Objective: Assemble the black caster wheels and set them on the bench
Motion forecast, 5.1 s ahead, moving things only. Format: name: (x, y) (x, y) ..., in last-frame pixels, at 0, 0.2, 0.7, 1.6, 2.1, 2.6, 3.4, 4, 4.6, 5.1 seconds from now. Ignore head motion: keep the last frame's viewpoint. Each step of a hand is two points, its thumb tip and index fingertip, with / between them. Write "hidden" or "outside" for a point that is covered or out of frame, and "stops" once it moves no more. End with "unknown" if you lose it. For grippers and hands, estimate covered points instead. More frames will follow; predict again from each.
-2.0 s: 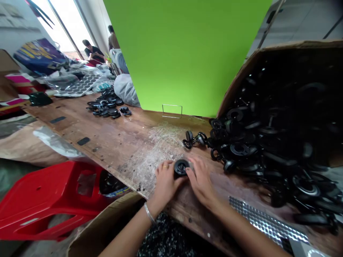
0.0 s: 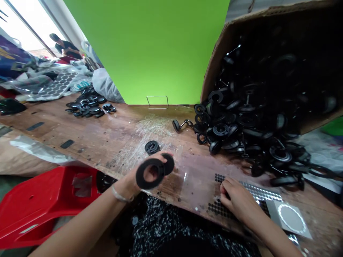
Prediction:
black caster wheel with ring mount: (155, 171) (165, 178) (187, 182) (192, 188) (194, 187) (195, 191) (193, 193) (196, 193) (191, 180) (184, 181)
left hand: (166, 155)/(171, 155) (164, 167)/(169, 168) (178, 166)/(181, 176) (180, 165)/(185, 179) (183, 166)/(186, 180) (189, 169)/(190, 186) (189, 170)/(188, 183) (190, 170)/(192, 184) (184, 172)/(185, 175) (174, 164)/(183, 174)
right hand: (226, 192)/(224, 196) (226, 189)/(227, 194) (204, 192)/(202, 197) (210, 207)/(201, 194) (224, 194)/(222, 199) (214, 190)/(212, 193) (213, 200)/(203, 186) (216, 201)/(206, 191) (219, 194)/(215, 196) (213, 202)/(210, 205)

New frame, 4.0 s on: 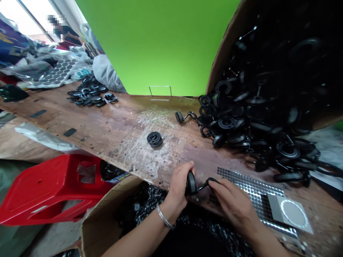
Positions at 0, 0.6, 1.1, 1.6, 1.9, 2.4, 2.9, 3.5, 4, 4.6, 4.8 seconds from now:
black caster wheel with ring mount: (198, 185) (194, 172) (187, 173) (198, 186) (196, 187) (199, 181) (197, 178) (198, 181) (186, 176) (171, 157) (169, 157)
left hand: (194, 162)/(194, 176) (187, 163)/(188, 167) (176, 155)/(185, 166) (191, 162)/(198, 178) (191, 163)/(198, 177) (191, 162)/(197, 174) (187, 159)/(193, 170) (189, 162)/(192, 175) (177, 159)/(183, 167) (174, 165)/(168, 149) (176, 163)/(169, 149)
right hand: (219, 193)/(209, 183) (222, 187)/(218, 188) (214, 194)/(211, 197) (206, 179)/(205, 183) (204, 187)/(198, 180) (227, 186)/(225, 186) (219, 191)/(217, 194) (211, 182)/(207, 183) (208, 184)/(201, 173) (170, 144)/(177, 149) (162, 138)/(168, 142)

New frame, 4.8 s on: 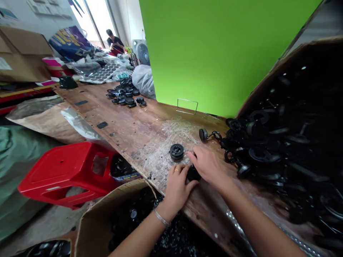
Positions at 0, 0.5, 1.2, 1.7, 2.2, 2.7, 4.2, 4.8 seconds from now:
black caster wheel with ring mount: (193, 173) (192, 174) (185, 166) (182, 161) stops
black caster wheel with ring mount: (208, 135) (208, 135) (208, 135) (206, 141) (221, 219) (237, 198) (217, 208) (218, 211)
left hand: (197, 182)/(193, 165) (195, 183)/(192, 166) (188, 174)/(182, 161) (176, 167)/(172, 161) (224, 189)/(220, 194) (228, 195)/(225, 189) (208, 178)/(217, 200) (210, 180)/(216, 200)
right hand: (190, 152)/(193, 157) (191, 156)/(188, 157) (198, 145)/(201, 140) (203, 147)/(202, 146) (241, 232)/(224, 224) (247, 220)/(239, 205) (229, 219)/(225, 219) (230, 222)/(225, 221)

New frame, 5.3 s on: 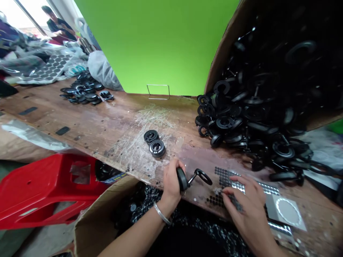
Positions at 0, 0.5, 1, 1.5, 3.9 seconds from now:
black caster wheel with ring mount: (190, 178) (191, 178) (192, 183) (189, 180) (198, 185)
left hand: (178, 159)/(185, 174) (178, 158)/(185, 173) (181, 161)/(187, 176) (179, 160)/(185, 174) (196, 166)/(196, 175)
right hand: (224, 196)/(222, 193) (219, 192)/(216, 194) (207, 180)/(205, 181) (209, 190)/(199, 178) (219, 183)/(213, 175)

